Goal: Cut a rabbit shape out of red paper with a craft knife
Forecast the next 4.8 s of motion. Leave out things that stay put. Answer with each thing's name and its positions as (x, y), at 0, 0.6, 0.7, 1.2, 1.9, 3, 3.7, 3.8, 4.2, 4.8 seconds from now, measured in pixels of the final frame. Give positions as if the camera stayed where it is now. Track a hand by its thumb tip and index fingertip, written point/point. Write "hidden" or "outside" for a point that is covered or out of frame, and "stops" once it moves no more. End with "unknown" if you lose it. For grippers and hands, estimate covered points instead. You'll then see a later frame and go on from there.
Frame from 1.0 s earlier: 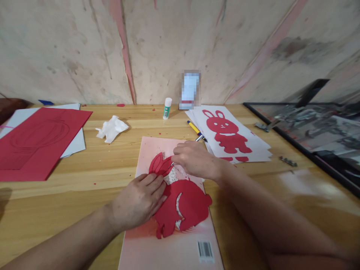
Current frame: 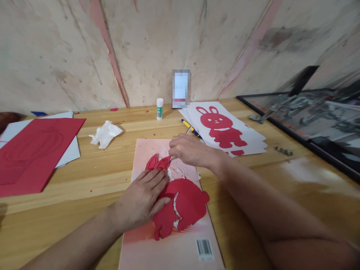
red paper rabbit cutout: (173, 197) (173, 197) (173, 197) (173, 197) (173, 197) (173, 197) (173, 197) (173, 197) (173, 197) (167, 193)
silver craft knife: (181, 144) (180, 143) (180, 143) (182, 142) (181, 141) (181, 141) (181, 141) (182, 141) (189, 143) hidden
left hand: (169, 199)/(171, 179) (169, 198)/(173, 179) (168, 198)/(173, 177) (169, 199)/(173, 177) (170, 193)/(173, 173) (169, 192)/(174, 173) (170, 192)/(174, 173) (169, 191)/(174, 173) (158, 178)/(166, 170) (150, 162)/(156, 158)
right hand: (173, 154)/(177, 160) (173, 152)/(175, 158) (173, 152)/(175, 158) (173, 153)/(175, 159) (172, 153)/(176, 158) (173, 151)/(175, 157) (172, 151)/(174, 156) (172, 151)/(175, 155) (182, 146)/(177, 147) (161, 158)/(169, 158)

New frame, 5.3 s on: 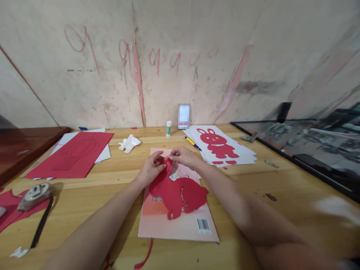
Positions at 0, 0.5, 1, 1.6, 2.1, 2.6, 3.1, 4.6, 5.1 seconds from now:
red paper rabbit cutout: (175, 190) (177, 187) (174, 186) stops
left hand: (166, 164)/(164, 153) (168, 163)/(165, 152) (166, 159)/(162, 151) (166, 160)/(162, 152) (165, 160)/(161, 151) (165, 162)/(164, 162) (166, 163)/(164, 165) (164, 159)/(163, 160) (164, 159)/(162, 162)
right hand: (170, 158)/(170, 158) (167, 156)/(169, 155) (165, 163)/(165, 155) (165, 164)/(164, 154) (165, 156)/(167, 158) (165, 156)/(170, 158) (165, 157)/(168, 160) (162, 161)/(164, 163) (162, 163)/(165, 165)

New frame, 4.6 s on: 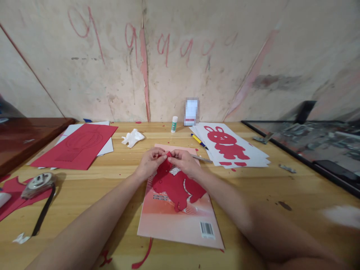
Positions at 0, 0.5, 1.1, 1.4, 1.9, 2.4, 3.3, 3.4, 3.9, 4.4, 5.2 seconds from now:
left hand: (168, 156)/(166, 157) (168, 156)/(165, 159) (169, 158)/(166, 160) (169, 158)/(166, 161) (170, 158)/(166, 161) (170, 158)/(167, 161) (170, 158)/(166, 161) (170, 158)/(166, 161) (163, 153)/(164, 151) (173, 168)/(176, 168) (177, 171)/(178, 164)
right hand: (166, 158)/(167, 160) (165, 160)/(169, 162) (166, 163)/(168, 164) (166, 163)/(169, 163) (166, 164)/(166, 163) (166, 165)/(167, 164) (166, 165)/(167, 165) (166, 166)/(167, 165) (170, 157)/(172, 160) (176, 155)/(173, 154) (179, 155)/(175, 149)

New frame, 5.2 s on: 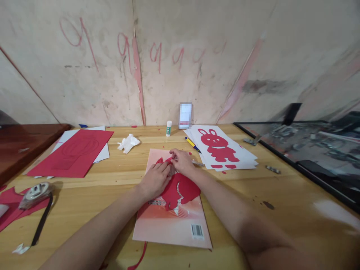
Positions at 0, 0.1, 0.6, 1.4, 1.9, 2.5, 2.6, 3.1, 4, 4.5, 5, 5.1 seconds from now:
silver craft knife: (195, 163) (193, 162) (187, 157) (186, 153) (184, 152) (183, 150) (183, 150) (183, 150) (184, 150) (187, 153) (184, 152) (183, 152)
right hand: (174, 159)/(170, 153) (178, 158)/(175, 152) (188, 158)/(183, 157) (177, 158)/(174, 161) (176, 160)/(173, 162) (175, 157)/(174, 160) (176, 157)/(174, 160) (175, 158)/(175, 160) (177, 158)/(176, 160) (181, 160)/(178, 162) (177, 161)/(176, 164) (178, 160)/(176, 164)

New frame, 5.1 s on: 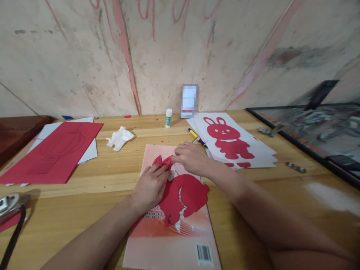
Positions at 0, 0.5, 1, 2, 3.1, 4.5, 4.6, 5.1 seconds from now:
red paper rabbit cutout: (175, 191) (175, 191) (171, 192) (156, 194) (157, 199) (156, 197) (157, 196) (158, 192)
silver craft knife: (186, 150) (188, 147) (188, 153) (187, 171) stops
left hand: (165, 179)/(173, 174) (165, 179)/(173, 173) (152, 168)/(157, 159) (153, 166)/(151, 154) (157, 168)/(154, 169) (154, 166)/(155, 167) (154, 167)/(155, 166) (155, 171)/(158, 162)
right hand: (179, 159)/(176, 163) (180, 154)/(177, 156) (178, 150)/(181, 152) (154, 164)/(157, 162) (157, 161)/(159, 162) (158, 158)/(162, 161) (158, 156)/(163, 159) (157, 162)/(161, 158)

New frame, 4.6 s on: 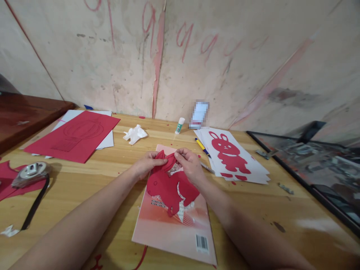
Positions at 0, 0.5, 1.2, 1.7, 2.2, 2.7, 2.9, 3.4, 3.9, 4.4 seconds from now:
red paper rabbit cutout: (170, 184) (172, 182) (172, 178) (172, 179) (174, 178) (175, 180) (173, 177) (173, 180) stops
left hand: (170, 161)/(168, 162) (170, 164)/(170, 159) (172, 168)/(171, 159) (172, 168)/(171, 159) (169, 163)/(165, 153) (169, 163)/(167, 164) (169, 161)/(165, 163) (171, 163)/(165, 163) (171, 161)/(166, 162) (174, 160)/(167, 163)
right hand: (174, 153)/(176, 156) (171, 158)/(174, 155) (170, 161)/(173, 163) (172, 161)/(173, 160) (171, 159)/(174, 155) (170, 159)/(173, 156) (169, 163)/(171, 156) (168, 164)/(170, 156) (168, 160)/(171, 157) (170, 157)/(171, 162)

